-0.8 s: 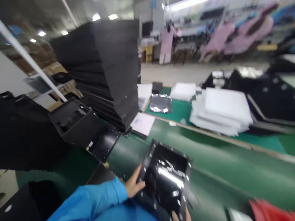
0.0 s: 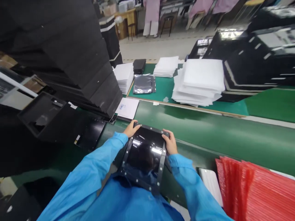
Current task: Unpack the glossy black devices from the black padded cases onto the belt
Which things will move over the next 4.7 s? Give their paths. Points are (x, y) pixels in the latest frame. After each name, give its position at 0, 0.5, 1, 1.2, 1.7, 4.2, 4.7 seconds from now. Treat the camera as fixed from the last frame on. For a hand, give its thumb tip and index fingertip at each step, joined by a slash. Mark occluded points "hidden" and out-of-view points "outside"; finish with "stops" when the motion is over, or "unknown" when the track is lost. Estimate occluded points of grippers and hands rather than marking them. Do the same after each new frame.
glossy black panel: (145, 153) (143, 153) (153, 145) (148, 151) (148, 154) hidden hidden
black hinged fixture with metal studs: (144, 158) (142, 158) (143, 145) (137, 149) (143, 155) (140, 151) (140, 151)
left hand: (139, 126)/(138, 122) (133, 184)/(139, 182) (136, 168)/(139, 157) (125, 157)/(127, 142) (118, 145)/(120, 136) unknown
right hand: (162, 136)/(163, 133) (154, 135)/(151, 132) (151, 138)/(148, 133) (144, 141)/(143, 135) (145, 187)/(138, 167) (101, 147)/(101, 144) (101, 152)/(102, 147)

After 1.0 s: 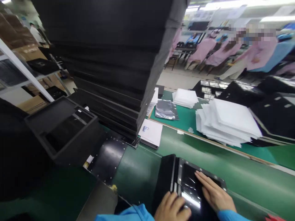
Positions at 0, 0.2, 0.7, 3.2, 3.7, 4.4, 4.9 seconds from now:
glossy black panel: (196, 192) (194, 202) (198, 208) hidden hidden hidden hidden
black hinged fixture with metal studs: (191, 193) (185, 199) (185, 205) (202, 210) (202, 210) (206, 217) (206, 214)
small gray scraper card: outside outside outside outside outside outside (223, 213)
left hand: outside/(193, 215) (171, 211)/(168, 184) (149, 184)/(148, 168) unknown
right hand: (200, 184)/(190, 173) (196, 190)/(189, 177) outside (143, 194)/(141, 187) (138, 198)/(137, 189) outside/(233, 216) (222, 219)/(219, 209)

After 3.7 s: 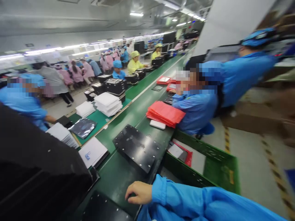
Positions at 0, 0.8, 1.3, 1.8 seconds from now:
small gray scraper card: hidden (152, 131) (146, 136) (146, 136)
right hand: (128, 203)/(123, 202) (147, 137)/(141, 135) (148, 137)/(145, 135) (149, 135)/(142, 136)

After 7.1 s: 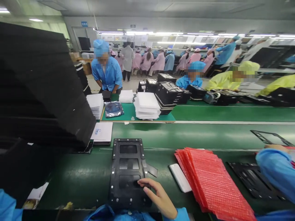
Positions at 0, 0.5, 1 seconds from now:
right hand: (143, 186)/(137, 181) (82, 200)/(87, 191) (116, 187)/(117, 180)

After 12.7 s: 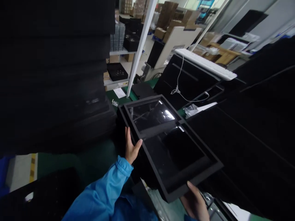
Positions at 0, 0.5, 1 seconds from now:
black foam tray with two glossy panels: (166, 141) (157, 135) (154, 128)
right hand: (186, 182)/(182, 180) (179, 176)/(174, 176) (224, 155)/(202, 148)

